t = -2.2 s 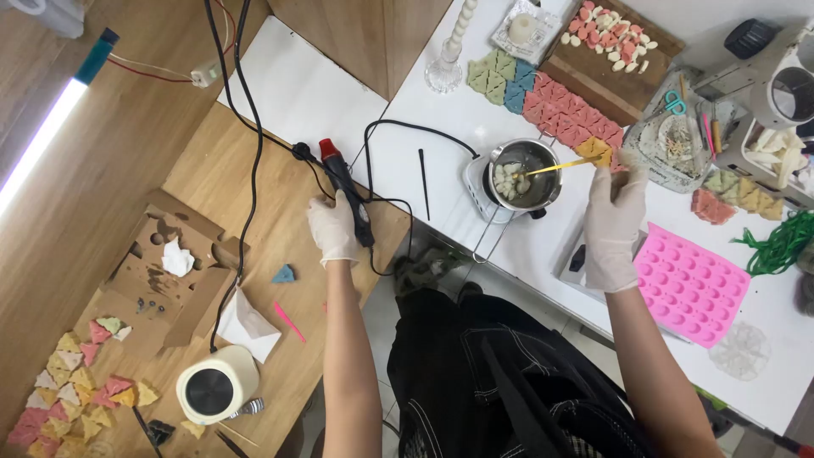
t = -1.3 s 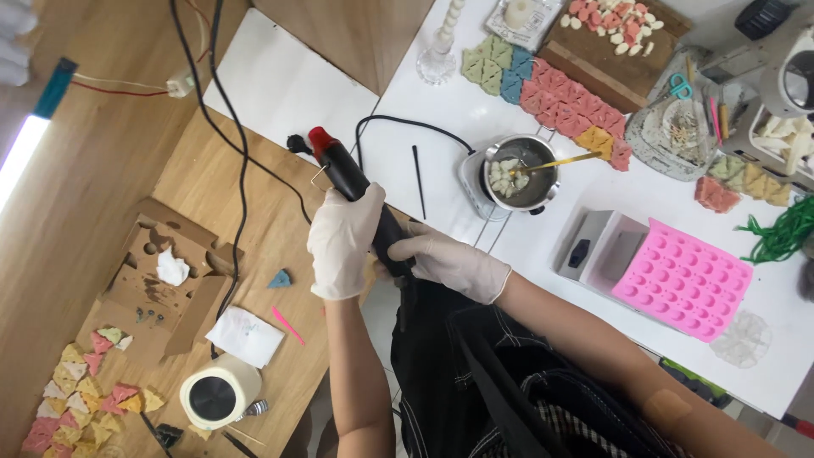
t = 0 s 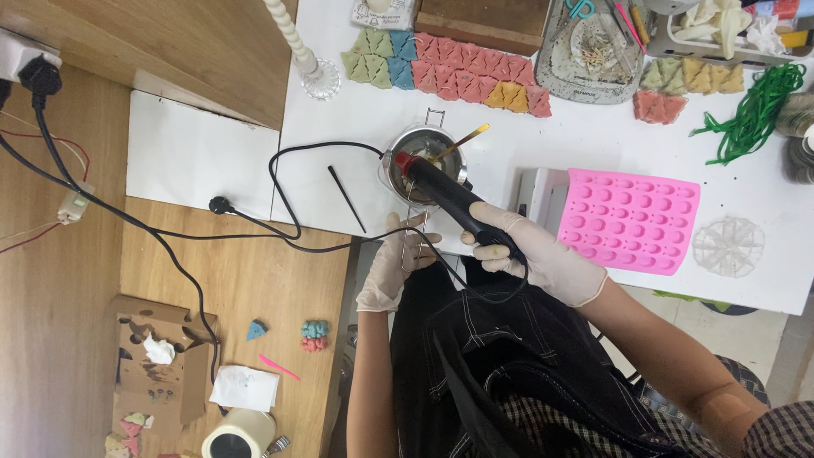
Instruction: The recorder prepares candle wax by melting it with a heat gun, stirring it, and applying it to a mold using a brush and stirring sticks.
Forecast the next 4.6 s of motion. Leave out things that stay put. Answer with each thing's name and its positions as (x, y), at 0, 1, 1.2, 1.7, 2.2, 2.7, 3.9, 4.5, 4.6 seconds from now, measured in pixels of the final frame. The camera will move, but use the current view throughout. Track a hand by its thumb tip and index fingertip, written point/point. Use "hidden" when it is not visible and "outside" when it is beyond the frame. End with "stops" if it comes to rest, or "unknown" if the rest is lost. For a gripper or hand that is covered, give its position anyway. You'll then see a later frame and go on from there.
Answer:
left hand: (392, 216)/(427, 218) (404, 218)/(434, 243) (405, 218)/(433, 245) (404, 220)/(431, 247) (404, 221)/(432, 248) (405, 222)/(431, 248) (410, 226)/(436, 252) stops

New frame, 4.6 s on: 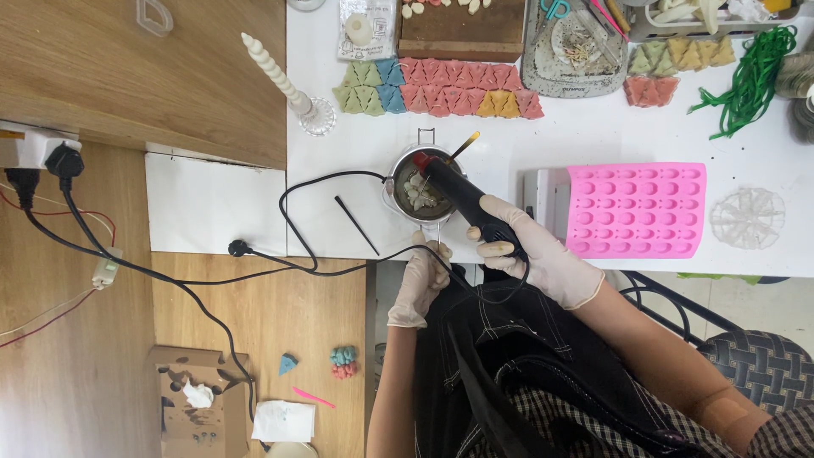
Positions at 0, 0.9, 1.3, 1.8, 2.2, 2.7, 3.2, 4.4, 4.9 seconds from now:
black heat gun with red nozzle: (464, 198) (455, 203) (451, 213) (459, 199) (467, 196) (469, 197) (458, 202) (473, 201) (464, 204)
left hand: (414, 232)/(447, 257) (415, 230)/(446, 255) (414, 228)/(445, 255) (415, 228)/(446, 256) (415, 230)/(448, 254) (424, 232)/(448, 253) (415, 229)/(447, 255) (379, 226)/(386, 229) (332, 203)/(340, 205)
right hand: (487, 199)/(476, 218) (475, 204)/(465, 218) (470, 213)/(461, 228) (478, 199)/(468, 216) (488, 196)/(479, 215) (490, 197)/(480, 215) (478, 204)/(469, 221) (496, 201)/(485, 219) (484, 200)/(475, 216)

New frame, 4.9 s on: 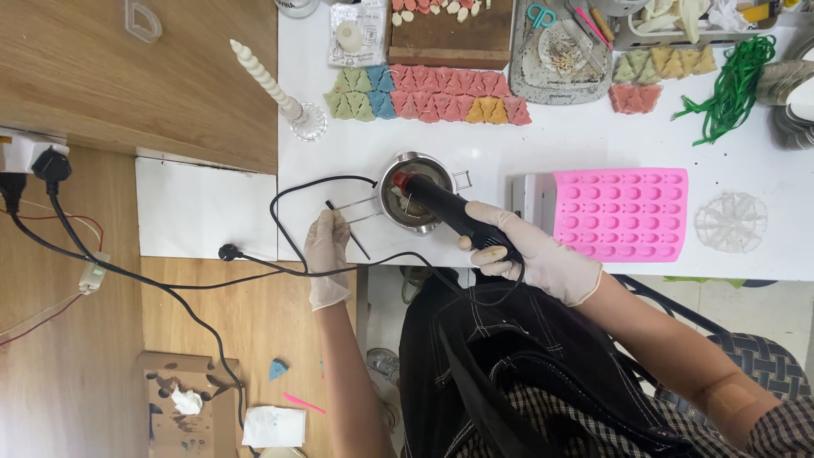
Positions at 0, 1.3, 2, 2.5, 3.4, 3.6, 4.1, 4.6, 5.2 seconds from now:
black heat gun with red nozzle: (453, 212) (447, 223) (451, 227) (448, 219) (449, 211) (450, 208) (466, 198) (478, 194) (447, 208)
left hand: (324, 214)/(333, 215) (339, 137)/(335, 130) (347, 123)/(347, 116) (349, 123)/(349, 114) (349, 122)/(351, 116) (350, 121)/(352, 116) (349, 123)/(350, 118) (344, 128)/(343, 122) (343, 236)/(347, 230)
right hand: (472, 209)/(464, 225) (464, 217)/(459, 234) (470, 221)/(467, 238) (470, 215)/(462, 229) (470, 205)/(461, 224) (473, 200)/(462, 217) (490, 193)/(477, 209) (505, 188)/(486, 202) (465, 209)/(457, 226)

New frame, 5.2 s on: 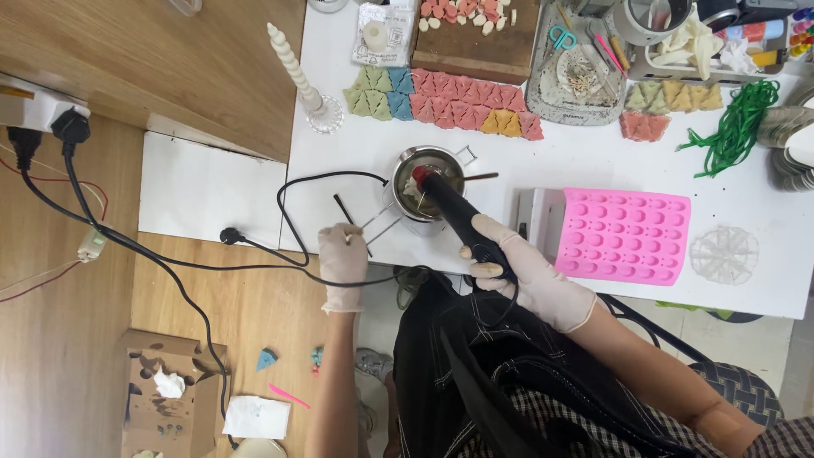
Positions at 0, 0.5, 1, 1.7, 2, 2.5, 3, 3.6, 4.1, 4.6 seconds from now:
left hand: (350, 236)/(354, 230) (426, 259)/(430, 252) (461, 252)/(464, 245) (480, 236)/(481, 223) (458, 213)/(476, 217) (454, 211)/(473, 216) (454, 211)/(473, 219) (455, 213)/(486, 223) (468, 218)/(485, 227) (460, 209)/(491, 222)
right hand: (479, 219)/(469, 235) (462, 226)/(454, 240) (467, 223)/(459, 238) (477, 218)/(470, 235) (471, 216)/(468, 232) (468, 211)/(463, 231) (468, 214)/(462, 233) (461, 215)/(454, 238) (462, 218)/(456, 236) (479, 221)/(465, 238)

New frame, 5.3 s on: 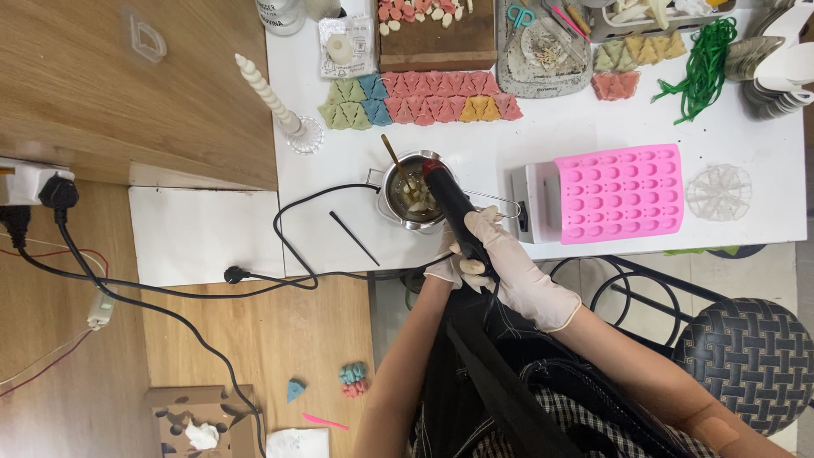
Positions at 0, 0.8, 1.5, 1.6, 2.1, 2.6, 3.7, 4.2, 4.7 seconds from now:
black heat gun with red nozzle: (458, 211) (452, 213) (456, 211) (454, 211) (444, 221) (448, 215) (364, 298) (304, 330) (284, 310)
left hand: (456, 207)/(488, 211) (463, 231)/(489, 211) (463, 213)/(481, 210) (462, 219)/(484, 209) (489, 209)/(491, 210) (461, 245)/(460, 242) (381, 280)/(383, 273) (323, 365)/(327, 354) (308, 361)/(312, 351)
right hand: (472, 214)/(462, 226) (466, 216)/(456, 232) (474, 217)/(460, 236) (470, 217)/(456, 235) (459, 226)/(450, 244) (466, 220)/(461, 246) (387, 310)/(371, 327) (309, 374)/(307, 333) (299, 341)/(300, 311)

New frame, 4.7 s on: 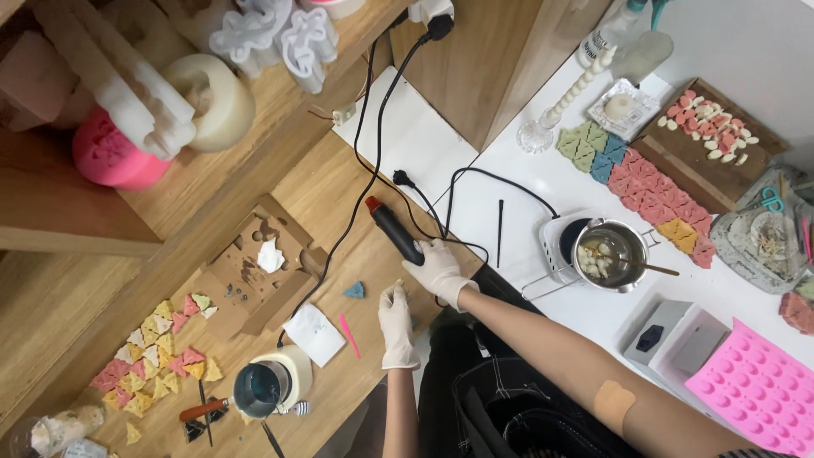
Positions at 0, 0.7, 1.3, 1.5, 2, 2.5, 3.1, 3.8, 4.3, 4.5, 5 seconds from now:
black heat gun with red nozzle: (398, 233) (409, 216) stops
round black power plug with cord: (439, 25) (439, 25) (439, 25) (439, 25) (439, 25) (432, 30) (430, 76) (411, 63) (415, 76) stops
tapered black power plug with cord: hidden hidden (386, 43) (390, 50) (397, 66) (426, 52) hidden hidden (388, 55) (396, 49) hidden
left hand: (399, 284)/(404, 280) (363, 68)/(355, 54) (386, 33)/(377, 21) (390, 31)/(381, 20) (371, 82)/(369, 79) (399, 35)/(389, 29) (390, 62)/(383, 37) (407, 44)/(389, 37) (331, 51)/(349, 48) (363, 44)/(373, 46) (362, 46)/(367, 49)
right hand: (404, 264)/(420, 244) (446, 45)/(434, 73) outside/(416, 5) outside/(416, 8) outside/(417, 19) outside/(421, 10) (428, 46)/(436, 65) (414, 51)/(402, 52) (429, 60)/(412, 62) (428, 54)/(414, 56) (423, 37)/(408, 40)

